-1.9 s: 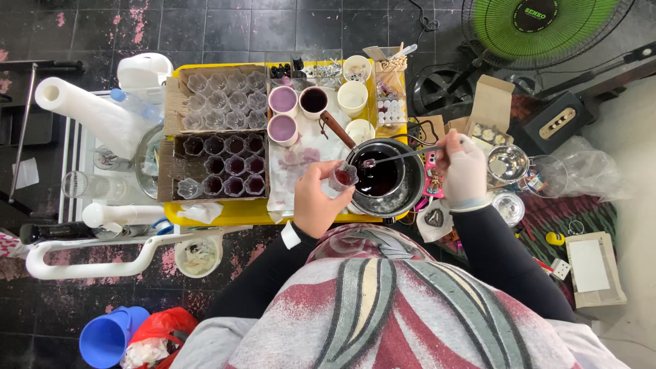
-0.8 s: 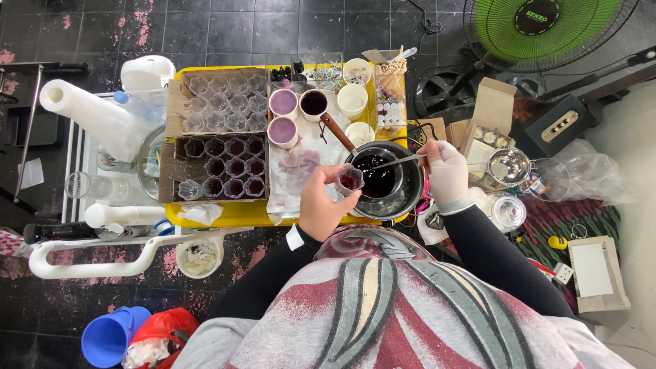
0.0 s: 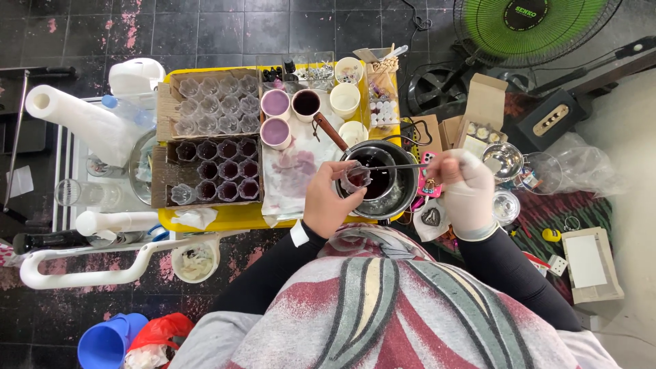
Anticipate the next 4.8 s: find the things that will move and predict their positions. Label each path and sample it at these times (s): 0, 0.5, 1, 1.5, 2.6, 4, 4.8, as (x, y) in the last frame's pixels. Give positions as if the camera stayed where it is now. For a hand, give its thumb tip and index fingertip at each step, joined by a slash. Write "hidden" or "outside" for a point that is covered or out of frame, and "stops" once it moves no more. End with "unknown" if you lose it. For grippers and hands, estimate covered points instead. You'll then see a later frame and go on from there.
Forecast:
small faceted glass cup: (357, 177) (344, 178) (341, 175) (349, 172) (345, 173) (344, 176) (349, 179)
long thin metal spoon: (402, 166) (400, 153) (403, 154) (413, 155) (412, 155) (410, 159) (411, 161)
left hand: (363, 190)/(350, 164) (352, 190)/(337, 166) (347, 187)/(333, 164) (356, 185)/(342, 159) (349, 188)/(338, 162) (351, 189)/(333, 166) (356, 191)/(338, 168)
right hand: (445, 157)/(435, 165) (428, 138)/(418, 149) (452, 131)/(438, 144) (464, 144)/(450, 154) (467, 134)/(452, 145) (461, 136)/(446, 150) (443, 151)/(432, 158)

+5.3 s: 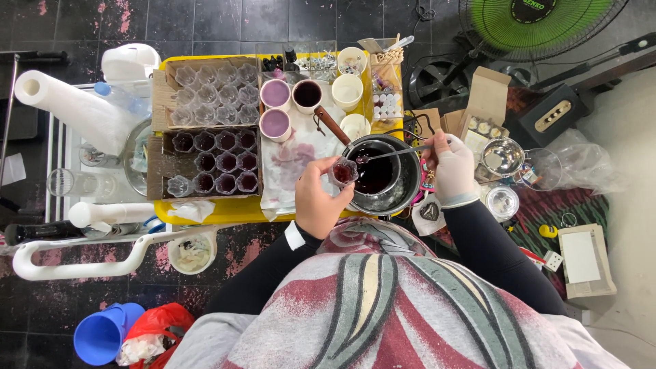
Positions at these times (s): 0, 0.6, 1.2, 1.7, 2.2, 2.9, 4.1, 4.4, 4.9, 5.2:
small faceted glass cup: (343, 172) (352, 172) (345, 172) (343, 172) (352, 172) (347, 173) (358, 173) (360, 175) stops
long thin metal spoon: (400, 152) (400, 166) (403, 150) (402, 150) (403, 163) (404, 153) (399, 176) (392, 184) (395, 183) (402, 177)
left hand: (351, 183)/(334, 160) (358, 186)/(344, 160) (351, 184)/(336, 161) (351, 183)/(334, 161) (358, 185)/(343, 159) (354, 184)/(337, 162) (364, 188)/(351, 161) stops
right hand: (441, 132)/(427, 144) (442, 157)/(430, 163) (430, 139)/(421, 149) (446, 130)/(433, 143) (445, 151)/(434, 163) (436, 138)/(425, 148) (418, 187)/(421, 184) (404, 209)/(406, 201) (413, 204)/(418, 196) (418, 193)/(424, 187)

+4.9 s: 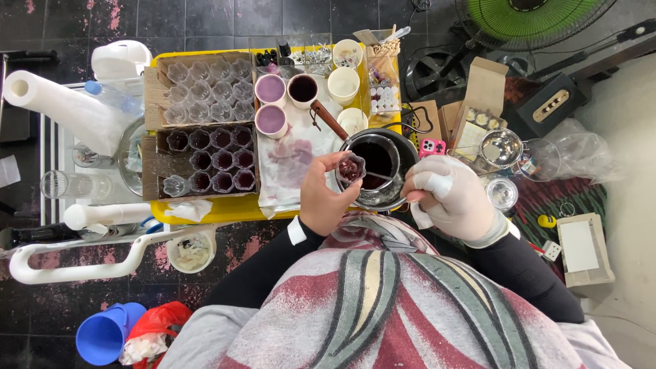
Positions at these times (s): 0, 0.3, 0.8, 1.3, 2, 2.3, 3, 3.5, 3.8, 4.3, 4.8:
small faceted glass cup: (351, 169) (355, 169) (351, 161) (350, 161) (348, 168) (342, 167) (346, 170) (344, 170) (340, 173) (327, 171) (332, 173)
long thin metal spoon: (385, 177) (393, 171) (391, 173) (384, 174) (376, 194) (373, 195) (384, 184) (383, 173) (377, 184) (354, 197) (367, 184)
left hand: (358, 182)/(342, 157) (361, 182)/(345, 157) (354, 173)/(339, 151) (353, 175)/(339, 152) (349, 180)/(337, 159) (347, 179)/(329, 159) (351, 181)/(336, 161) (350, 184)/(336, 159) (346, 186)/(334, 162) (336, 180)/(315, 162) (339, 184)/(324, 159)
right hand: (405, 197)/(409, 190) (409, 186)/(415, 181) (413, 192)/(420, 185) (401, 194)/(411, 194) (387, 206)/(399, 202) (384, 223)/(389, 214) (399, 212)/(410, 196) (396, 199)/(407, 186) (391, 221)/(402, 202) (360, 239)/(368, 228) (382, 209)/(394, 205)

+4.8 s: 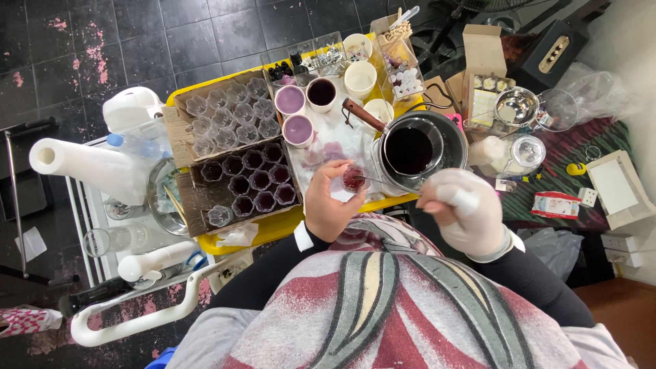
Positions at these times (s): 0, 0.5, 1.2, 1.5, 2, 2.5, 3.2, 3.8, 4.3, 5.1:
small faceted glass cup: (354, 179) (371, 176) (362, 166) (354, 166) (339, 166) (354, 164) (347, 165) (344, 168) (347, 167) (351, 168)
long thin metal spoon: (395, 186) (423, 170) (411, 128) (399, 136) (400, 128) (402, 140) (400, 132) (397, 132) (405, 131) (406, 129)
left hand: (362, 189)/(343, 168) (377, 189)/(361, 168) (370, 176)/(349, 158) (364, 175)/(341, 159) (349, 177)/(326, 160) (364, 174)/(340, 156) (358, 174)/(334, 159) (355, 175)/(331, 162) (359, 176)/(335, 160) (362, 178)/(337, 162)
right hand: (416, 207)/(426, 201) (463, 162)/(457, 172) (437, 117)/(430, 123) (420, 116)/(415, 128) (447, 91)/(436, 110) (456, 129)/(444, 131) (432, 110)/(424, 123) (437, 101)/(428, 115) (461, 94)/(448, 111) (441, 109)/(434, 121)

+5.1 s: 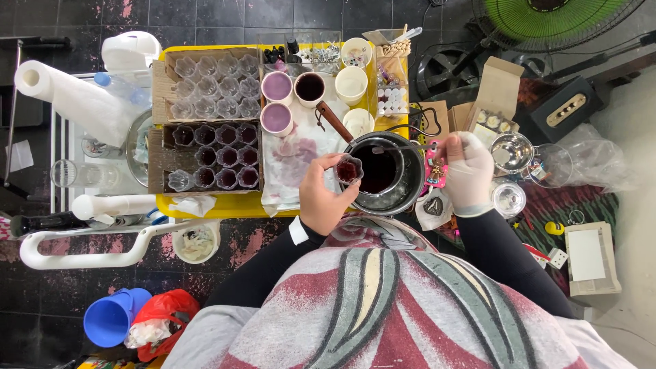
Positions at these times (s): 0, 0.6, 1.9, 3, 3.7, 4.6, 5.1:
small faceted glass cup: (348, 170) (346, 170) (352, 170) (358, 169) (351, 170) (367, 170) (371, 162)
long thin metal spoon: (412, 147) (403, 146) (415, 150) (407, 159) (415, 147) (413, 162) (430, 148)
left hand: (356, 182)/(336, 160) (355, 182)/(335, 160) (359, 182)/(340, 160) (365, 182)/(347, 159) (360, 181)/(340, 160) (374, 181)/(358, 158) (380, 174)/(361, 149)
right hand: (450, 136)/(440, 146) (438, 128)/(427, 140) (447, 141)/(436, 147) (447, 146)/(436, 157) (444, 133)/(435, 144) (450, 157)/(439, 162) (482, 146)/(466, 154)

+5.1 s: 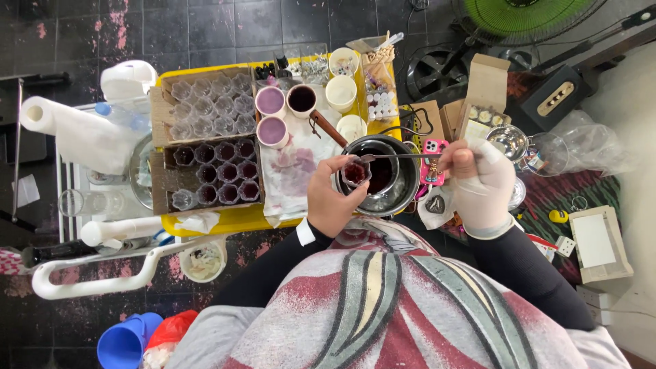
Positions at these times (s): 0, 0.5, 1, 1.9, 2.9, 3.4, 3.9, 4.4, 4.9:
small faceted glass cup: (356, 172) (355, 168) (360, 164) (369, 159) (359, 160) (369, 158) (382, 158) (373, 160) (380, 157)
long thin metal spoon: (409, 156) (429, 152) (424, 154) (419, 158) (432, 153) (444, 152) (453, 153) (438, 154) (443, 150)
left hand: (365, 184)/(345, 161) (363, 179)/(346, 157) (367, 175)/(350, 153) (376, 171)/(359, 149) (366, 172)/(348, 151) (376, 171)/(360, 147) (388, 170)/(374, 146) (380, 172)/(363, 148) (385, 169)/(371, 145)
right hand: (458, 151)/(445, 159) (464, 153)/(454, 158) (446, 146)/(435, 153) (452, 155)/(441, 166) (465, 145)/(450, 154) (504, 150)/(487, 156) (509, 161)/(493, 166) (466, 144)/(453, 152) (503, 142)/(483, 151)

